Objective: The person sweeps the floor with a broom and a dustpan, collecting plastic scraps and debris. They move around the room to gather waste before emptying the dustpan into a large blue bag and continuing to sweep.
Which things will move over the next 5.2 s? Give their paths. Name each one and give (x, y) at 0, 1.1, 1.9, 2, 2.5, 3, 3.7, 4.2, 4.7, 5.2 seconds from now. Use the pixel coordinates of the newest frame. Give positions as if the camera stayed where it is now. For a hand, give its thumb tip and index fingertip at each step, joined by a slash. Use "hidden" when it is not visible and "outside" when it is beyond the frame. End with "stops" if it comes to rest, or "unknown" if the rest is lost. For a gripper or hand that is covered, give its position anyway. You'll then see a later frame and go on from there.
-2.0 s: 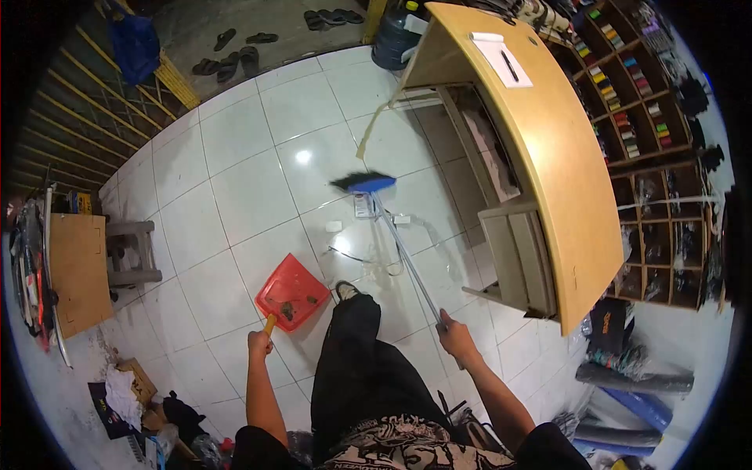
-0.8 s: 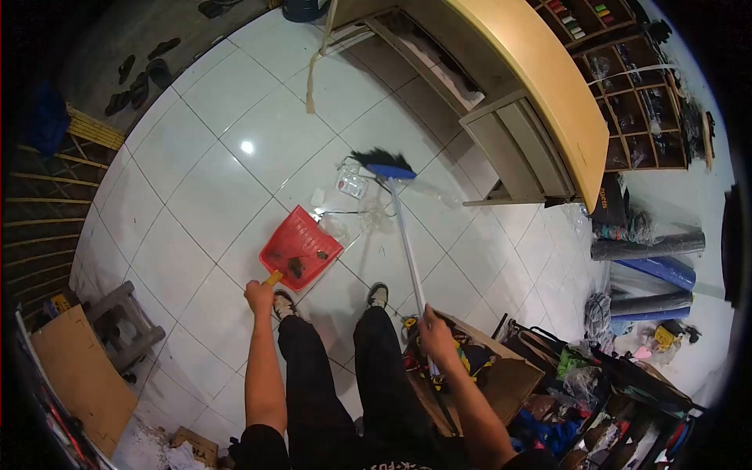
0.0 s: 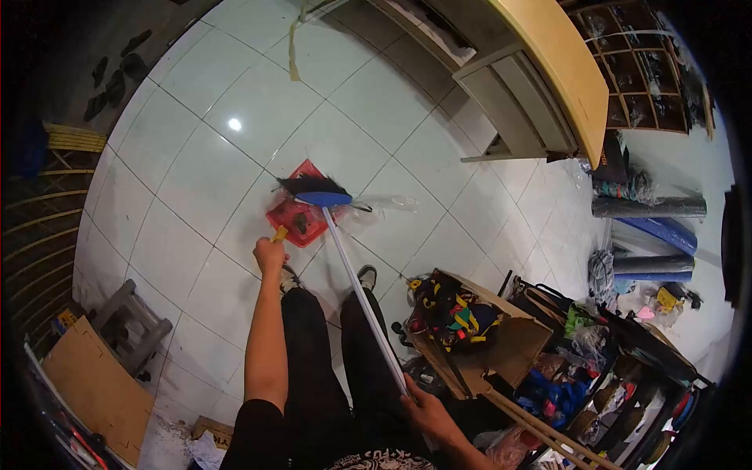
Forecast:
blue broom with silver handle: (323, 199) (366, 139) (345, 182) (345, 175) (362, 147) (363, 293) (394, 214) (312, 188) (281, 201) (260, 212)
red dustpan with yellow handle: (300, 216) (309, 211) (299, 213) (299, 212) (303, 210) (306, 207) (300, 208) (289, 208) stops
right hand: (405, 399)/(410, 375) (427, 337)/(436, 314) (434, 387)/(437, 362) (436, 387)/(440, 361) (453, 386)/(461, 360) (438, 447)/(448, 427) (460, 417)/(469, 396) (495, 357)/(479, 326) (470, 379)/(452, 348) (437, 406)/(421, 379)

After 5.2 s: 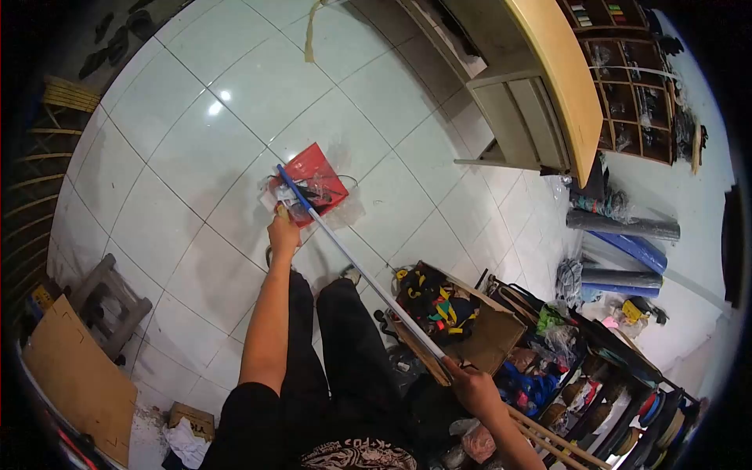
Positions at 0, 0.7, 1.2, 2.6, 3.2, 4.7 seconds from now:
blue broom with silver handle: (295, 190) (283, 194) (394, 139) (413, 215) (572, 296) (626, 279)
red dustpan with yellow handle: (311, 187) (300, 188) (300, 191) (383, 206) (535, 272) (603, 266)
clear plastic scraps and debris: (297, 196) (292, 196) (298, 194) (334, 207) (460, 244) (575, 244)
left hand: (290, 220)/(288, 223) (287, 227)/(284, 224) (286, 224)/(283, 223) (354, 254)/(351, 252) (513, 291)/(512, 287) (603, 256)/(601, 256)
right hand: (460, 381)/(448, 356) (448, 393)/(439, 370) (475, 411)/(484, 387) (454, 443)/(458, 420) (533, 438)/(536, 423) (618, 315)/(616, 313)

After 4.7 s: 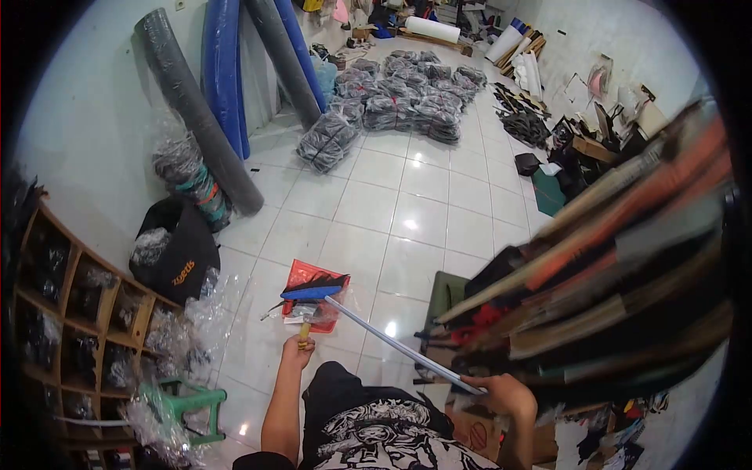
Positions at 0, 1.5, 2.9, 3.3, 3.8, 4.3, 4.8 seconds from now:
blue broom with silver handle: (313, 291) (370, 42) (335, 37) (339, 24) (343, 14) (335, 40) (337, 36)
red dustpan with yellow handle: (314, 296) (368, 54) (326, 38) stops
clear plastic scraps and debris: (305, 313) (361, 86) (313, 57) (317, 59) stops
left hand: (302, 336)/(305, 333) (359, 60)/(362, 63) (337, 51)/(329, 48) (334, 47)/(327, 45) stops
right hand: (477, 401)/(466, 378) (418, 56)/(419, 56) (365, 56)/(363, 59) (370, 48)/(370, 49) (373, 44)/(373, 46) (369, 57)/(369, 60) (364, 54)/(363, 57)

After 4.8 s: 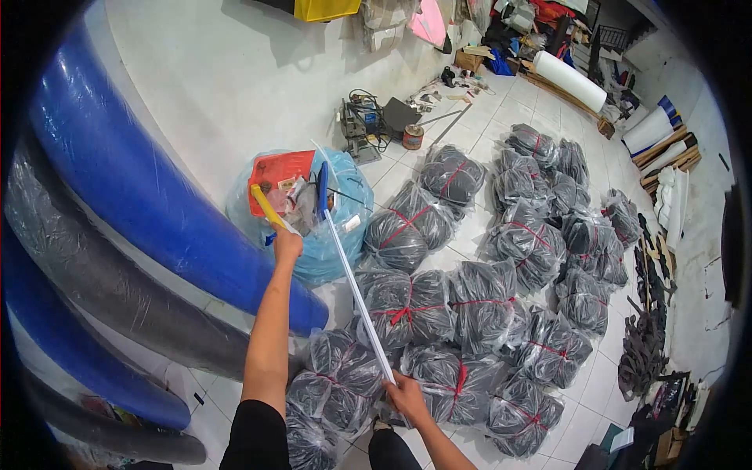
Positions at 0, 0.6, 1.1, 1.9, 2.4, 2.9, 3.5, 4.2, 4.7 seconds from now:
blue broom with silver handle: (323, 192) (299, 155) (310, 158) (385, 107) (418, 254) (226, 405) hidden hidden hidden
red dustpan with yellow handle: (278, 179) (277, 179) (272, 179) (268, 145) (284, 380) outside hidden hidden hidden
left hand: (289, 238)/(269, 222) (290, 237)/(270, 222) (276, 228)/(268, 216) (241, 249)/(226, 223) outside/(241, 466) outside unknown
right hand: (385, 385)/(387, 377) (385, 409)/(381, 396) (394, 403)/(393, 390) (439, 415)/(437, 402) outside outside outside unknown

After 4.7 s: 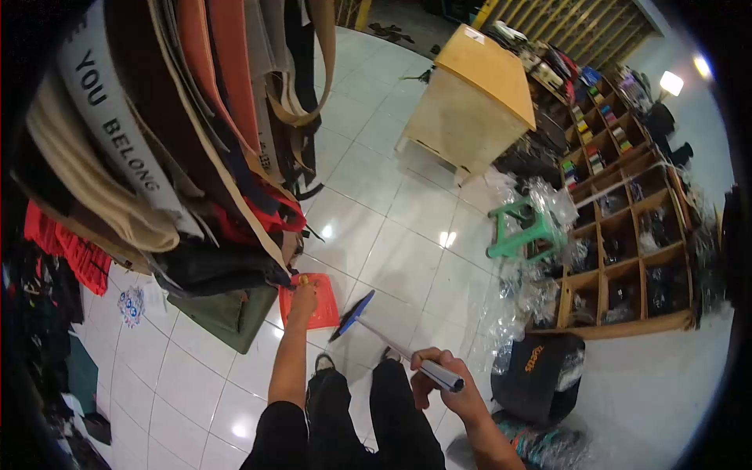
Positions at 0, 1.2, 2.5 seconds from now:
blue broom with silver handle: (354, 316) (346, 293) (356, 302)
red dustpan with yellow handle: (315, 301) (308, 316) (308, 316)
left hand: (312, 296)/(312, 288) (338, 425)/(318, 424) (308, 439)/(288, 430)
right hand: (446, 349)/(414, 369) (336, 265)/(335, 264) (305, 298)/(306, 285)

